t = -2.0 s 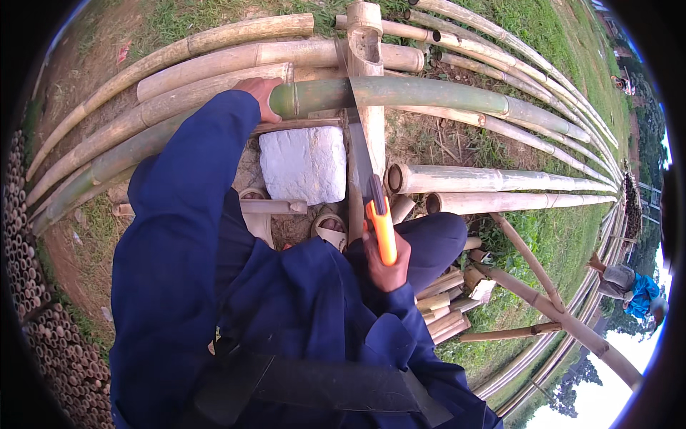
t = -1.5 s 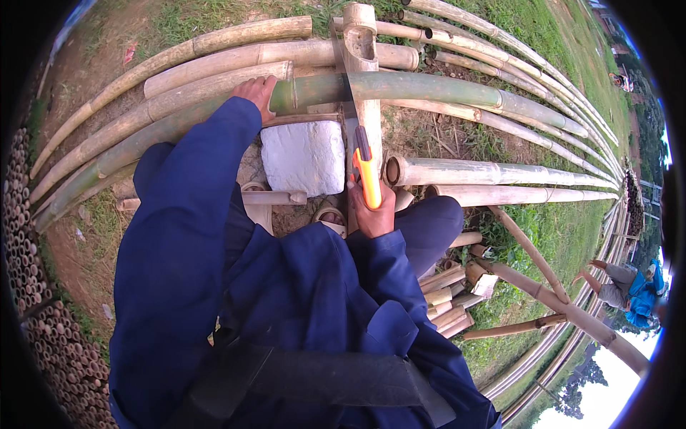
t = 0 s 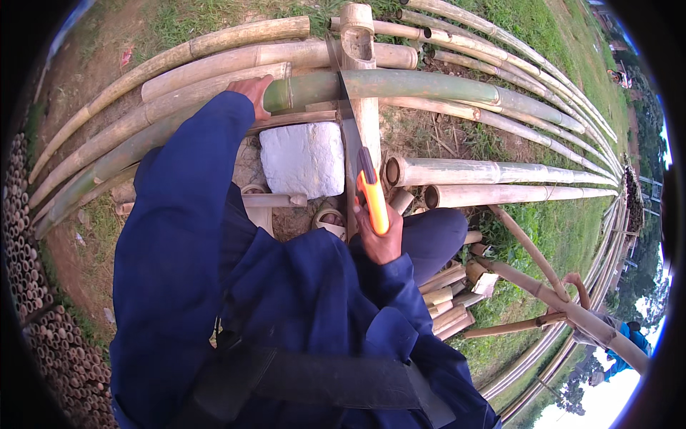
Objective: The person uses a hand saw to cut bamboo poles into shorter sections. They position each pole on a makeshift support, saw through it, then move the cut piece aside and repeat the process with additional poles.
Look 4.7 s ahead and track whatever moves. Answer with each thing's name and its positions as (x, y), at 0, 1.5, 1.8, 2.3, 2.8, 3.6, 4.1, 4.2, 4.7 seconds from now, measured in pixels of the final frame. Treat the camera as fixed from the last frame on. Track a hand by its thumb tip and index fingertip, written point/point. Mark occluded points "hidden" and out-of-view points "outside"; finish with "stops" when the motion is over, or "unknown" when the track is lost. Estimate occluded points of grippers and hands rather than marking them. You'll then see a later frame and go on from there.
hand saw with orange handle: (358, 148) (357, 175) (351, 142) (357, 163) (356, 180) (339, 108) (347, 111) (357, 160) (357, 173)
green bamboo section: (161, 132) (161, 131) (157, 135) (161, 134) (159, 135) (145, 138) stops
long pale green bamboo pole: (477, 90) (472, 90) (473, 90) (472, 90) (469, 90) (493, 92) (479, 91) (475, 88) (472, 88)
right hand: (354, 213)/(359, 209) (353, 232)/(359, 216) (348, 208)/(353, 204) (355, 219)/(359, 213) (352, 236)/(358, 221) (332, 165)/(341, 165) (341, 175)/(347, 176) (351, 222)/(356, 215) (353, 235)/(359, 222)

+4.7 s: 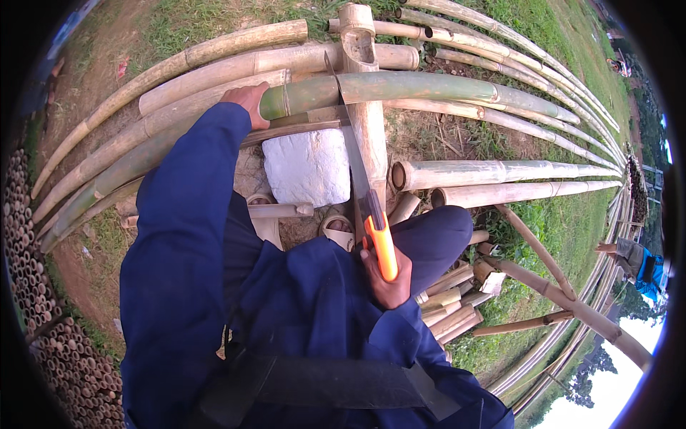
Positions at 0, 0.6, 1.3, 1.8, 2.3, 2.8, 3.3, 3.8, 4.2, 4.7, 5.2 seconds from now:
hand saw with orange handle: (362, 182) (359, 126) (379, 166) (380, 191) (515, 181) (394, 158) (377, 144) (323, 68) (324, 57) (326, 69) (331, 76)
green bamboo section: (150, 153) (156, 152) (145, 155) (140, 162) (133, 161) (148, 143) (148, 127) (142, 145) (144, 143) stops
long pale green bamboo pole: (475, 89) (480, 96) (484, 93) (481, 95) (485, 94) (468, 68) stops
left hand: (264, 124)/(264, 94) (268, 129)/(268, 96) (260, 125)/(266, 85) (261, 131)/(264, 94) (256, 120)/(260, 82) (257, 106)/(259, 71) (253, 92)/(254, 59) (256, 86)/(257, 57) (256, 85)/(258, 57) (253, 85)/(255, 57) (256, 85)/(262, 57)
right hand: (361, 246)/(366, 231) (355, 183)/(360, 181) (373, 219)/(375, 208) (382, 252)/(386, 238) (475, 256)/(474, 258) (396, 226)/(402, 207) (381, 215)/(386, 213) (347, 151)/(350, 139) (344, 137)/(348, 136) (339, 156)/(340, 147) (340, 153)/(341, 152)

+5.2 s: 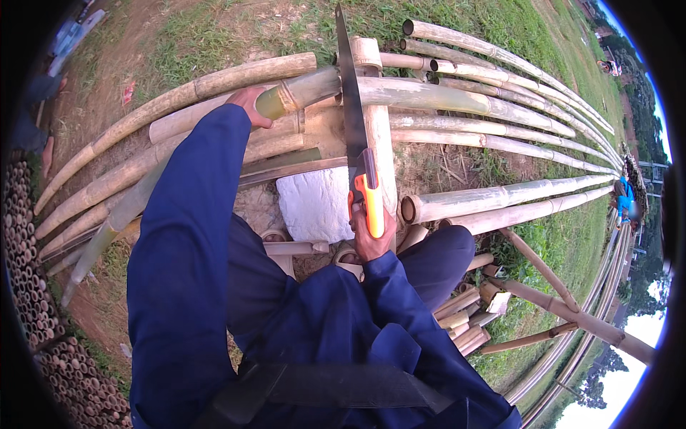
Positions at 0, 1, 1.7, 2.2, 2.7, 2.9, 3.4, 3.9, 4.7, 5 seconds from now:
hand saw with orange handle: (358, 139) (469, 163) (448, 167) (439, 167) (429, 167) stops
green bamboo section: (153, 177) (138, 205) (153, 241) (127, 260) (153, 214) (150, 234) (118, 142) (121, 79) (207, 23) (207, 23)
long pale green bamboo pole: (472, 102) (472, 102) (472, 102) (472, 102) (472, 102) (472, 102) (472, 102) (472, 102) (479, 93) (483, 93)
left hand: (265, 123)/(269, 94) (262, 140)/(266, 116) (282, 180)/(280, 152) (268, 147)/(253, 110) (125, 228)/(136, 215) (137, 212)/(149, 199) (108, 135)/(120, 129) (128, 212)/(109, 202) (323, 98)/(317, 78) (374, 94)/(376, 61)
right hand: (354, 195)/(354, 193) (437, 196)/(436, 198) (395, 174)/(421, 164) (326, 131)/(304, 102) (329, 137)/(307, 103) (355, 148)/(341, 111) (351, 101)/(341, 55) (321, 28)/(311, 2) (405, 265)/(418, 239) (402, 258)/(413, 243)

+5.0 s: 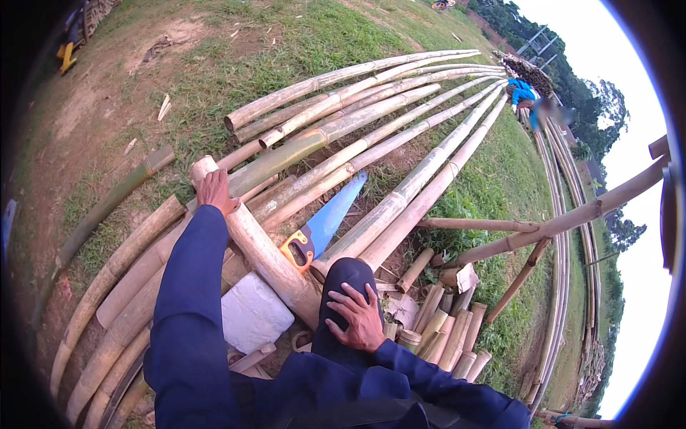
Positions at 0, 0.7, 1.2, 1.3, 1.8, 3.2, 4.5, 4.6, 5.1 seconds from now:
long pale green bamboo pole: (316, 137) (309, 154) (238, 210) (241, 223) (205, 254) (205, 254) (253, 223) (249, 222) (238, 229)
thin bamboo measuring strip: (113, 425) (113, 425) (113, 425) (113, 425) (140, 366) (139, 336) (202, 244) (196, 242) (169, 276)
left hand: (236, 201)/(222, 172) (211, 234)/(197, 207) (134, 321)/(116, 295) (134, 323)/(115, 294) (147, 364)/(131, 366) (148, 303)/(135, 300) (202, 267)/(185, 248) (194, 269)/(178, 248) (163, 310)/(146, 283)
right hand: (330, 322)/(331, 305) (312, 330)/(311, 310) (300, 339)/(293, 313) (288, 327)/(282, 305) (227, 280)/(218, 271) (260, 232)/(249, 211) (299, 254)/(301, 243) (303, 258)/(304, 248) (283, 253)/(291, 248)

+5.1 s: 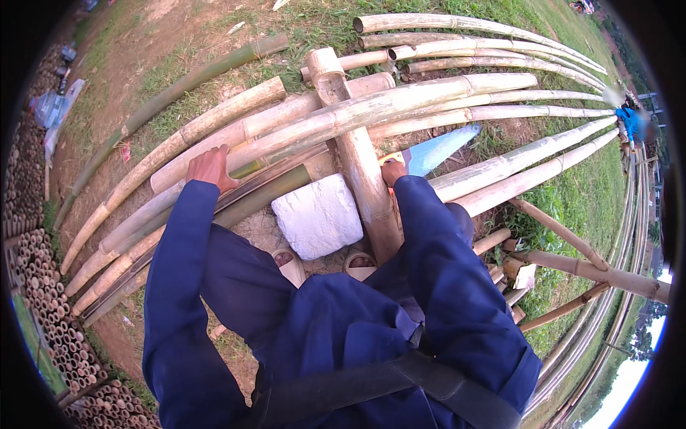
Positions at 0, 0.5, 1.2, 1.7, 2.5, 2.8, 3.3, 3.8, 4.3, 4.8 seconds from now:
hand saw with orange handle: (429, 153) (428, 153) (494, 169) (366, 153) (356, 170) (359, 171) (367, 197) (361, 192) (335, 128) (343, 130)
long pale green bamboo pole: (348, 118) (356, 113) (344, 127) (329, 132) (342, 121) (341, 122) (343, 121) (342, 120) (342, 125) (349, 119)
thin bamboo measuring strip: (247, 154) (252, 149) (237, 158) (222, 169) (222, 165) (222, 167) (223, 168) (220, 170) (197, 163) (204, 144)
left hand: (228, 187)/(219, 156) (236, 184)/(223, 152) (230, 181)/(220, 147) (219, 189)/(209, 158) (218, 189)/(209, 157) (217, 191)/(208, 158) (215, 193)/(207, 159) (215, 194)/(206, 161) (214, 157)/(194, 145) (303, 155)/(288, 127)
right hand: (371, 169)/(379, 167) (371, 168)/(383, 167) (488, 195)/(490, 193) (381, 238)/(387, 225) (365, 230)/(369, 224) (370, 230)/(371, 221) (380, 251)/(380, 237) (379, 246)/(379, 235) (346, 190)/(349, 186) (353, 194)/(354, 190)

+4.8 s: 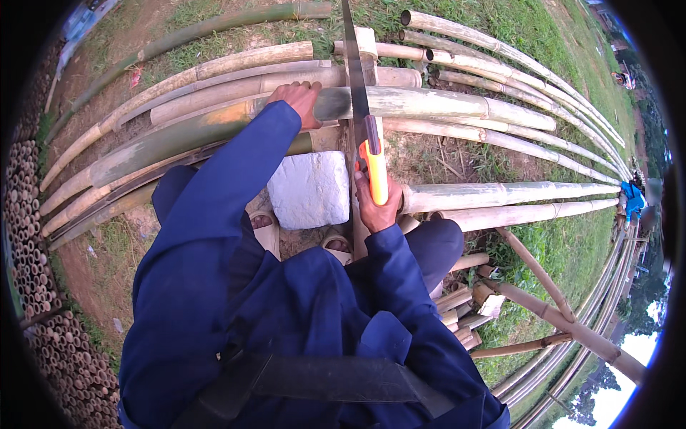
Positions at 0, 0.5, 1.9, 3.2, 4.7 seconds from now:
hand saw with orange handle: (363, 113) (357, 124) (360, 178) (360, 151) (361, 188)
right hand: (356, 176)/(358, 172) (350, 186)/(353, 179) (355, 240)/(359, 227) (355, 217)/(358, 210) (355, 251)/(361, 235)

